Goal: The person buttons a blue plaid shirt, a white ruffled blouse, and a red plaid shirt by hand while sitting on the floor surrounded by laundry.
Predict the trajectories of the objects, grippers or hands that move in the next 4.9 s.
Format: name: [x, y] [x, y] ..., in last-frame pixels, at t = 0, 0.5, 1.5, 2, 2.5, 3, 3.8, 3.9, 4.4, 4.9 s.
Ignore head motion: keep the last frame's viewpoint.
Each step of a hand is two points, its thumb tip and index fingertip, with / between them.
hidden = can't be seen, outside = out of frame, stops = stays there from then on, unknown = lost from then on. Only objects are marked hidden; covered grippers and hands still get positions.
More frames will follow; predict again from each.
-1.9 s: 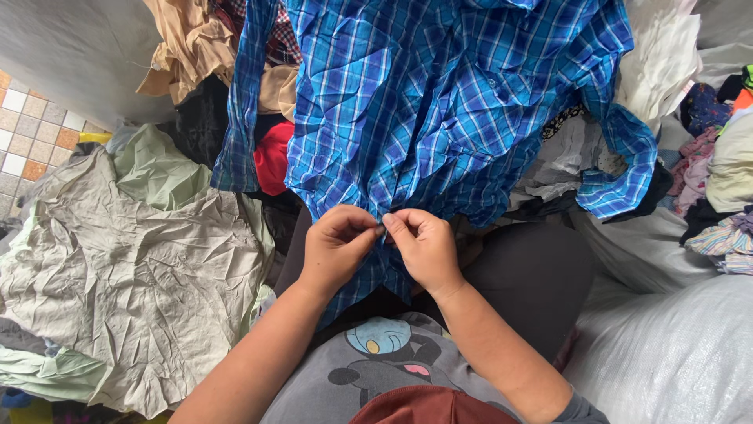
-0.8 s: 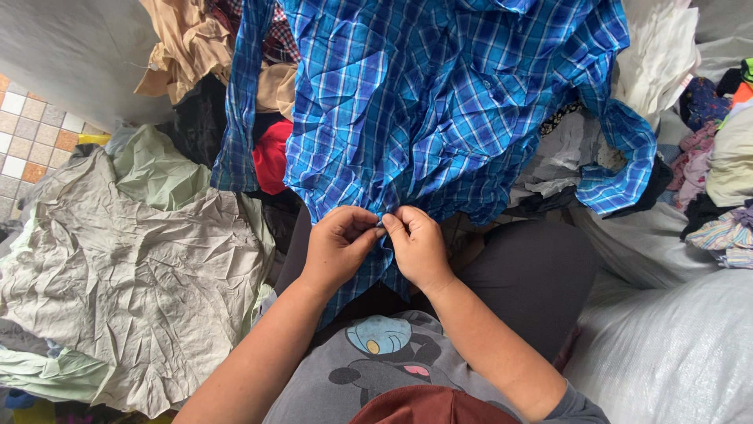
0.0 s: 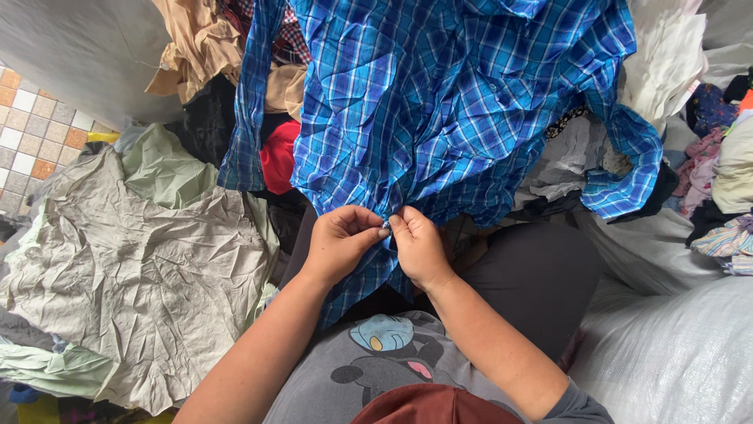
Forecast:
blue plaid shirt: [435, 104] [427, 116] [419, 120] [421, 122] [422, 122] stops
left hand: [387, 237]/[382, 225] [392, 199]/[387, 195] [361, 193]/[362, 186] [366, 196]/[367, 191] [393, 230]/[379, 192] [364, 221]/[348, 209] [372, 211]/[369, 203] [392, 229]/[374, 205] [385, 212]/[380, 197] [393, 217]/[386, 204]
right hand: [393, 219]/[383, 232] [357, 274]/[366, 283] [391, 192]/[397, 188] [380, 226]/[382, 224] [398, 205]/[395, 210] [394, 212]/[394, 218] [381, 213]/[383, 216] [384, 210]/[386, 215] [398, 207]/[401, 214] [401, 211]/[394, 218]

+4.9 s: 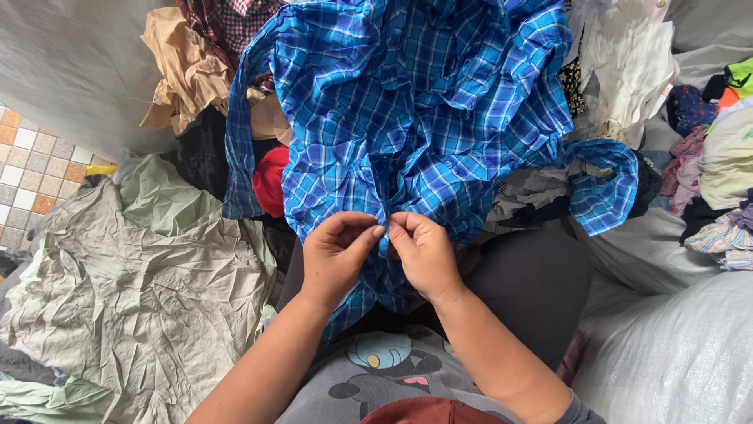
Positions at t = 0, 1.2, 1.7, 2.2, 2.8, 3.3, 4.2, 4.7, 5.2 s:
blue plaid shirt: [409, 141] [406, 147] [403, 154] [406, 150] [409, 151] [406, 151] [413, 160] [574, 143] [489, 84]
left hand: [381, 233]/[374, 221] [385, 220]/[365, 200] [373, 223]/[366, 192] [384, 172]/[381, 168] [390, 180]/[393, 173] [393, 189]/[390, 183] [351, 104]/[324, 74] outside outside
right hand: [390, 226]/[383, 234] [354, 271]/[366, 270] [407, 175]/[418, 184] [400, 183]/[405, 189] [403, 174]/[404, 185] [401, 186]/[398, 195] [520, 162]/[551, 144] outside outside

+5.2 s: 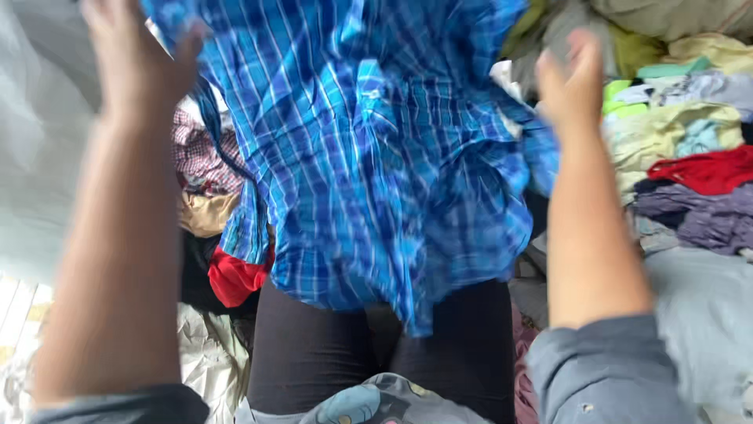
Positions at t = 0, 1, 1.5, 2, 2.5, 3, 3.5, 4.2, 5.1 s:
blue plaid shirt: [376, 153] [368, 202] [358, 251] outside outside outside [66, 402] stops
white ruffled blouse: [201, 90] [201, 90] [201, 90] [201, 90] [201, 90] [201, 90] [201, 90] [201, 90] [240, 153]
left hand: [215, 56]/[164, 9] [192, 330]/[184, 320] [273, 313]/[260, 308] outside outside outside outside [316, 357]/[273, 318] [287, 229]/[285, 220]
right hand: [541, 48]/[562, 31] [569, 294]/[569, 279] [487, 283]/[482, 287] [304, 164]/[298, 142] outside [216, 342]/[204, 332] [204, 321]/[198, 316] [302, 175]/[299, 160] [311, 347]/[338, 340]

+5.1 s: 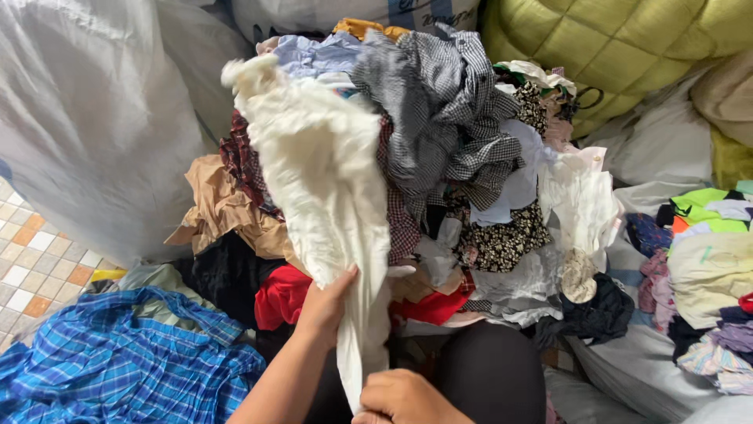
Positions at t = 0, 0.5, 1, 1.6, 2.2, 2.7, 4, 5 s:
white ruffled blouse: [332, 194] [382, 339] [374, 310] [390, 264] [391, 283] [407, 287] [396, 283] [380, 318]
left hand: [352, 276]/[348, 261] [318, 417]/[327, 403] [117, 338]/[127, 320] [300, 273]/[282, 250] [261, 210]/[255, 206] [228, 202]/[237, 193] [269, 240]/[257, 233] [313, 372]/[297, 355]
right hand: [354, 413]/[383, 413] [483, 302]/[456, 278] [729, 360]/[711, 308] [500, 313]/[515, 307] [487, 309]/[494, 289] [588, 249]/[584, 246] [526, 263]/[533, 256] [350, 413]/[347, 396]

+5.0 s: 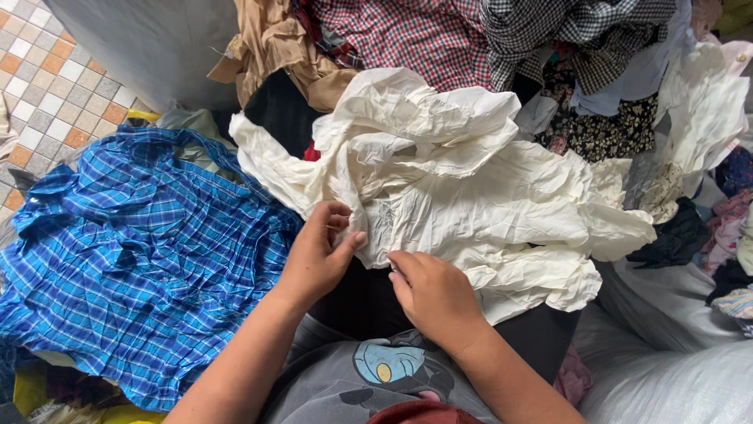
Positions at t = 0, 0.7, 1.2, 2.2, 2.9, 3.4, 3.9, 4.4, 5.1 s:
white ruffled blouse: [441, 194] [450, 193] [447, 188] [454, 190] [453, 190] [452, 188] [455, 189] [454, 195] [453, 201]
left hand: [360, 236]/[345, 217] [383, 258]/[367, 226] [373, 251]/[363, 229] [368, 243]/[363, 229] [388, 238]/[356, 212] [380, 213]/[410, 174] [385, 220]/[392, 173] [347, 226]/[324, 215] [375, 278]/[355, 267]
right hand: [393, 279]/[391, 264] [365, 214]/[379, 221] [425, 198]/[425, 208] [417, 220]/[414, 220] [427, 226]/[427, 224] [416, 238]/[418, 235] [446, 220]/[444, 216] [413, 249]/[416, 247] [418, 288]/[426, 294]

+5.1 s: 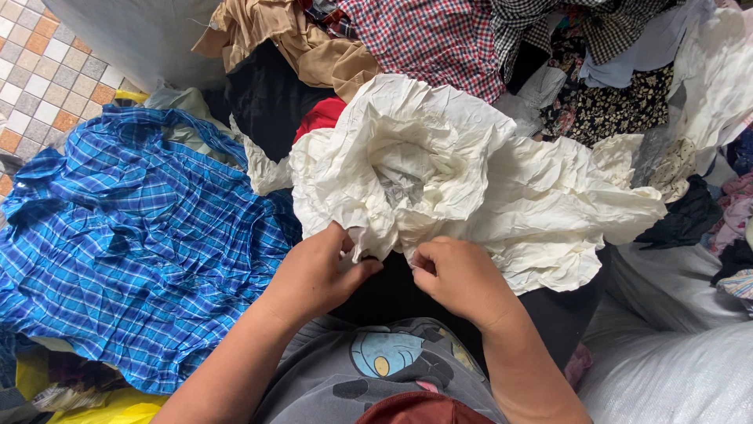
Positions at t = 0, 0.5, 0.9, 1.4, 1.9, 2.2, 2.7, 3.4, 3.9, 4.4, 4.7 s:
white ruffled blouse: [453, 183] [450, 190] [442, 194] [448, 200] [452, 218] [449, 212] [450, 208] [442, 210] [441, 179] [514, 180] outside
left hand: [371, 264]/[350, 252] [366, 257]/[366, 236] [358, 276]/[367, 264] [384, 281]/[383, 280] [392, 291]/[395, 291] [386, 284]/[387, 282] [380, 266]/[382, 266] [372, 258]/[355, 250] [314, 81]/[309, 48] [471, 115]/outside unknown
right hand: [416, 274]/[424, 279] [392, 275]/[391, 270] [387, 260]/[386, 255] [412, 273]/[416, 266] [399, 299]/[403, 296] [394, 295]/[389, 288] [380, 287]/[383, 284] [438, 222]/[450, 225] [558, 174]/[559, 167] outside unknown

